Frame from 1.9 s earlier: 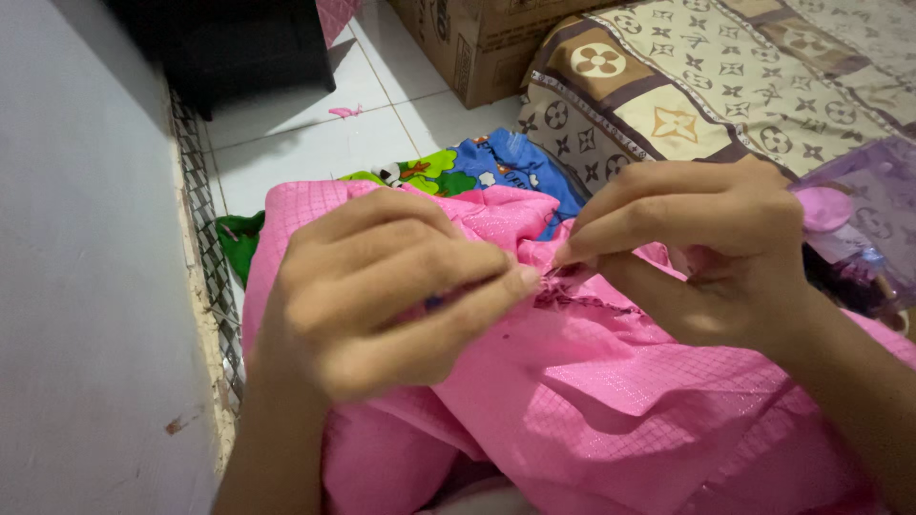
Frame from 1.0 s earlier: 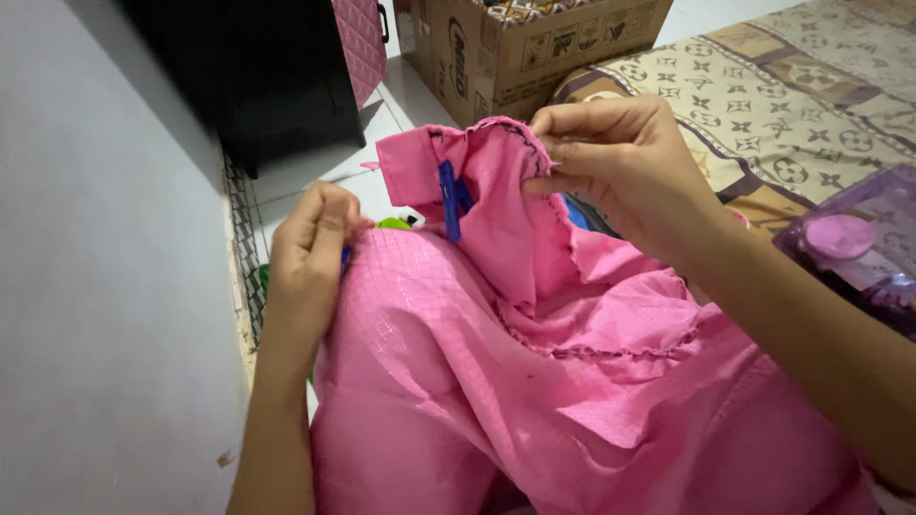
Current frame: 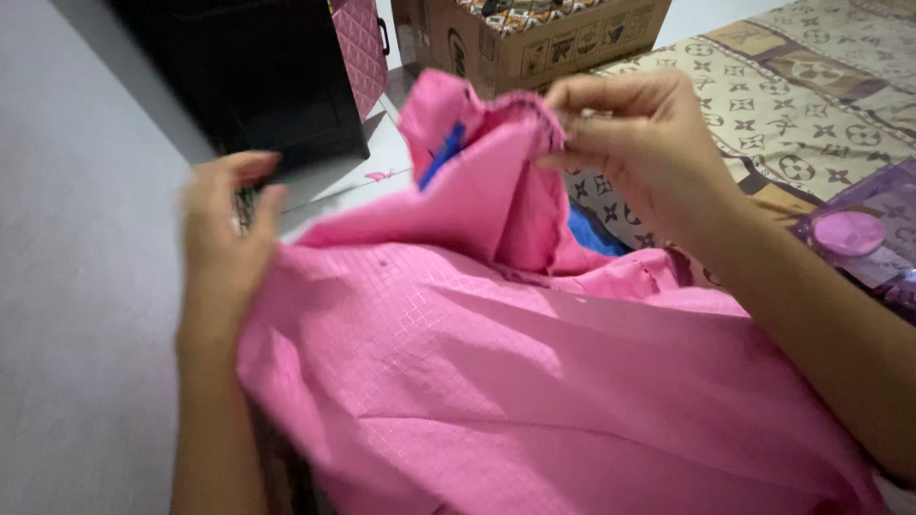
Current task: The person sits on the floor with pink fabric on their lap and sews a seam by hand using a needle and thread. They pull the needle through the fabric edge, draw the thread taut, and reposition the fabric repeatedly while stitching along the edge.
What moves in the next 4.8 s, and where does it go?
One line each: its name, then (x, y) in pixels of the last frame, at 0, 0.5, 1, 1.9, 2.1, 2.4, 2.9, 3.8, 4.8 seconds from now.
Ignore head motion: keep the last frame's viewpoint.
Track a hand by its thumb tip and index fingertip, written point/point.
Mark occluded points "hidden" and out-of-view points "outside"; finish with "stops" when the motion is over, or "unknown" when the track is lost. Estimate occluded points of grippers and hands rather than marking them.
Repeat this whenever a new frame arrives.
pink fabric: (522, 329) (549, 345) (551, 353) (541, 357) stops
needle with black thread: hidden hidden (564, 185) (610, 201) (621, 205) (622, 207) (647, 189) (571, 221) (559, 215)
left hand: (284, 183)/(270, 152) (528, 149)/(525, 151) (506, 160)/(504, 193) (499, 175)/(499, 205) (512, 189)/(499, 199) (521, 185)/(511, 178) (511, 184)/(501, 178) (501, 208)/(486, 199) (519, 209)/(517, 190)
right hand: (553, 123)/(540, 113) (605, 182)/(583, 177) (568, 210)/(561, 173) (613, 172)/(618, 186) (692, 154)/(692, 166) (669, 198)/(649, 181) (712, 221)/(667, 180) (589, 207)/(597, 172) (583, 203)/(592, 174)

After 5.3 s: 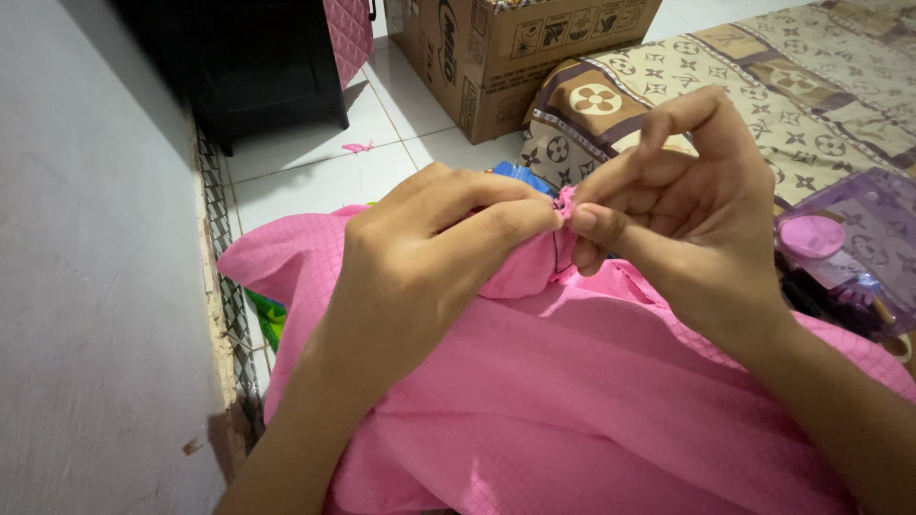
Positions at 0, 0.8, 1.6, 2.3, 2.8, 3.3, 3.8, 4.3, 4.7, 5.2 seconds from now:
needle with black thread: (560, 222) (567, 212) (565, 205) (581, 188) (684, 98) (758, 33) (582, 210) (572, 213) (571, 214) (565, 231)
left hand: (514, 238)/(537, 215) (524, 248)/(549, 219) (528, 255)/(555, 220) (526, 256)/(546, 225) (525, 252)/(547, 226) (525, 251)/(542, 229) (545, 235)/(550, 216) (530, 227)/(544, 209) (521, 220)/(545, 200) (542, 220)/(531, 188)
right hand: (590, 200)/(649, 155) (571, 230)/(587, 114) (570, 239)/(579, 158) (610, 158)/(583, 170) (716, 53)/(693, 65) (804, 13)/(787, 34) (593, 186)/(579, 180) (581, 207)/(579, 200) (584, 211)/(577, 203) (572, 240)/(554, 231)

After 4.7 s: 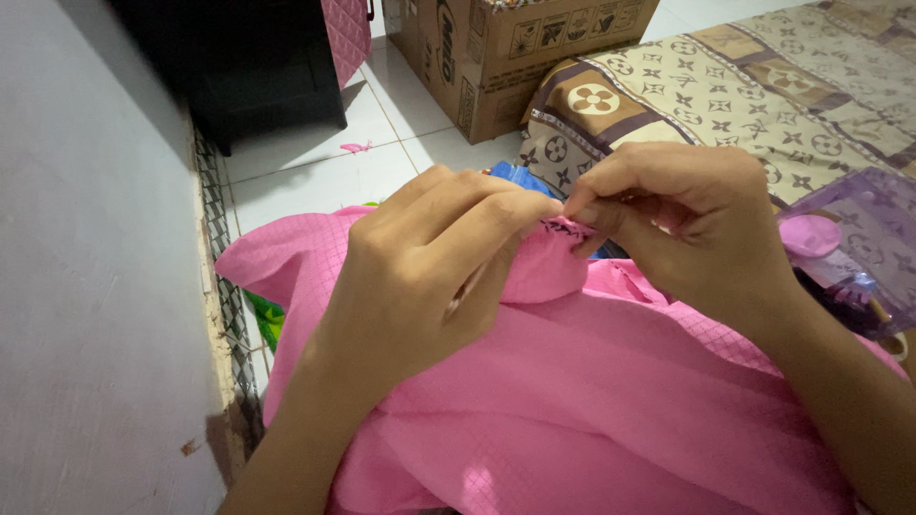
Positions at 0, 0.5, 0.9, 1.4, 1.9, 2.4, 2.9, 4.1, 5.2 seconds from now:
needle with black thread: (568, 215) (563, 231) (561, 226) (560, 221) (557, 217) (557, 213) (561, 215) (599, 223) (556, 251)
left hand: (519, 221)/(542, 200) (539, 221)/(529, 188) (536, 220)/(526, 182) (536, 214)/(524, 176) (535, 206)/(516, 172) (532, 210)/(505, 185) (529, 210)/(498, 185) (527, 212)/(497, 187) (531, 226)/(498, 189)
right hand: (582, 212)/(574, 204) (570, 240)/(552, 231) (567, 240)/(575, 225) (571, 224)/(608, 195) (569, 218)/(596, 185) (575, 206)/(599, 177) (580, 215)/(591, 186) (614, 201)/(618, 168) (579, 248)/(586, 167)

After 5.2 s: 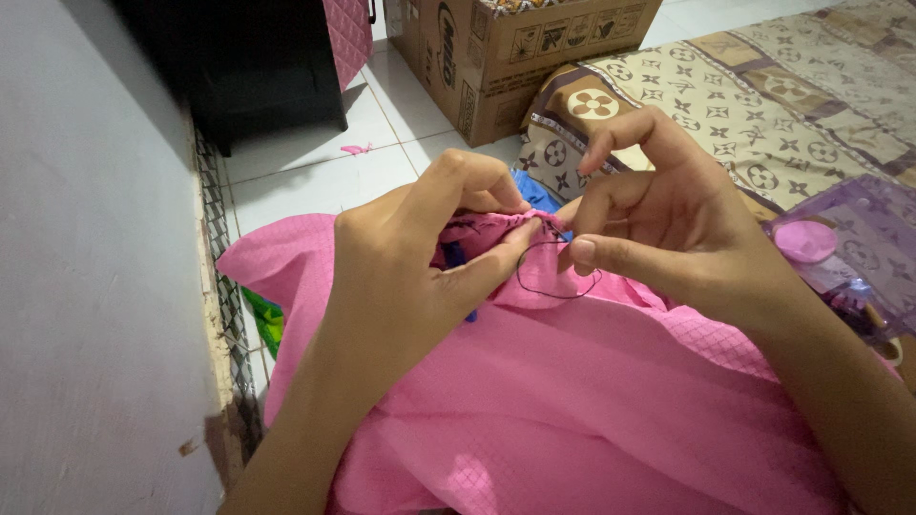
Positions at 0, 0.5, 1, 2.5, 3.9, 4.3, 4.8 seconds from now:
pink fabric: (544, 369) (544, 368) (542, 366) (553, 370) (559, 376) stops
needle with black thread: (560, 249) (557, 248) (557, 233) (683, 92) hidden (557, 212) (559, 216)
left hand: (536, 224)/(503, 186) (533, 228)/(505, 190) (528, 260)/(530, 260) (530, 250)/(540, 247) (530, 238)/(517, 226) (538, 244)/(525, 229) (535, 246)/(525, 237)
right hand: (583, 246)/(590, 165) (581, 247)/(592, 165) (574, 228)/(613, 156) (717, 29)/(695, 59) (621, 85)/(623, 46) (575, 201)/(535, 234) (575, 210)/(574, 219)

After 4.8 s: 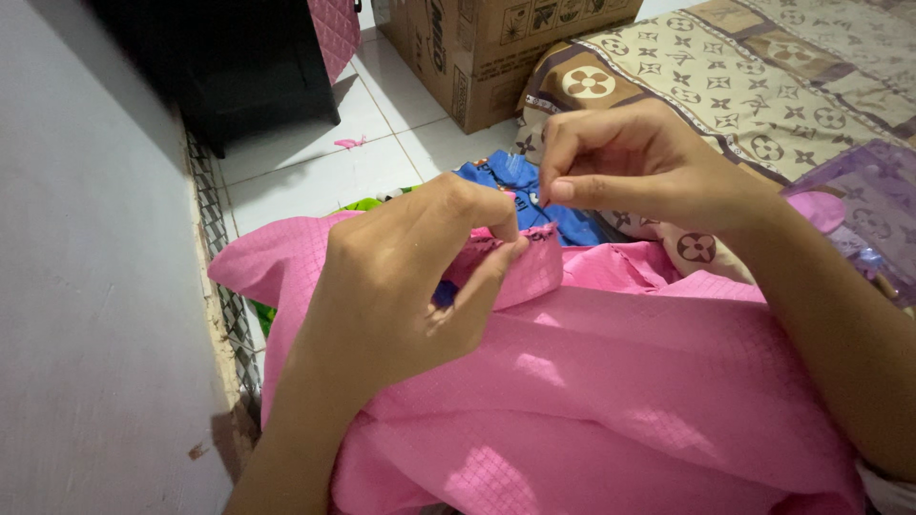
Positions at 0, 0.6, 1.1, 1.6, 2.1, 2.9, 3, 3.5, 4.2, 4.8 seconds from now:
needle with black thread: (541, 205) (564, 117) (534, 184) (548, 223) (540, 252) (560, 274) (558, 263) (560, 240) (574, 289) (561, 195)
left hand: (512, 239)/(500, 231) (503, 244)/(501, 233) (505, 244)/(498, 230) (511, 252)/(508, 239) (510, 307)/(503, 295) (509, 375)/(496, 360) (507, 369)/(493, 360) (507, 370)/(506, 354) (509, 371)/(485, 362) (494, 225)/(484, 202)
right hand: (556, 198)/(557, 207) (580, 107)/(597, 109) (541, 163)/(526, 144) (559, 219)/(562, 236) (556, 267)/(532, 250) (576, 267)/(568, 265) (576, 259)/(580, 252) (573, 216)/(588, 212) (587, 315)/(578, 297) (581, 215)/(573, 201)

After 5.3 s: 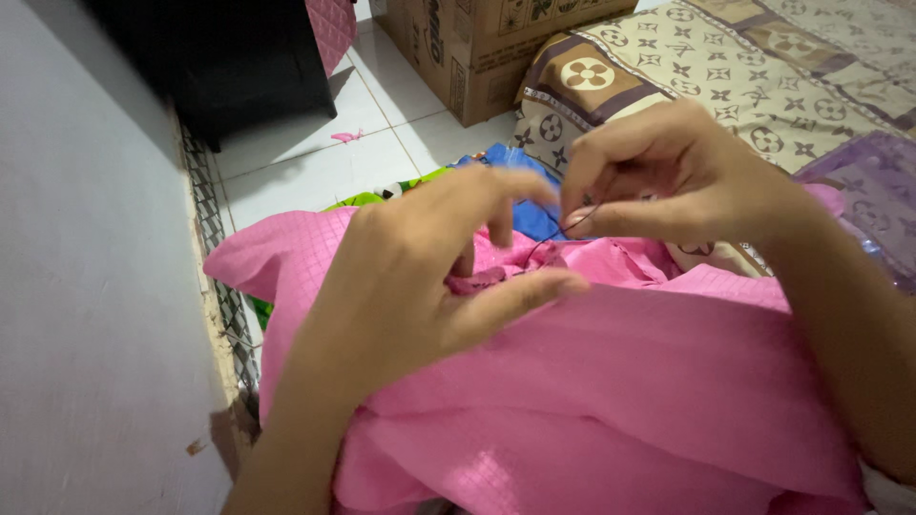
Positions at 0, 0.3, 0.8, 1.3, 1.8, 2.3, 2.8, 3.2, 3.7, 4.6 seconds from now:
needle with black thread: (567, 227) (596, 186) (541, 177) (557, 157) (573, 148) (590, 106) (654, 34) (636, 48) (668, 6) hidden
left hand: (555, 289)/(529, 218) (546, 262)/(496, 265) (571, 255)/(527, 132) (515, 214)/(481, 247) (490, 194)/(468, 234) (478, 187)/(457, 226) (486, 187)/(467, 229) (488, 187)/(466, 226) (484, 188)/(466, 227) (519, 225)/(492, 223)
right hand: (583, 231)/(574, 222) (608, 177)/(612, 188) (566, 172)/(564, 166) (576, 154)/(572, 150) (612, 142)/(605, 143) (606, 100)/(597, 98) (677, 41)/(668, 26) (661, 38)/(655, 24) (685, 6)/(679, 4) (709, 10)/(707, 30)

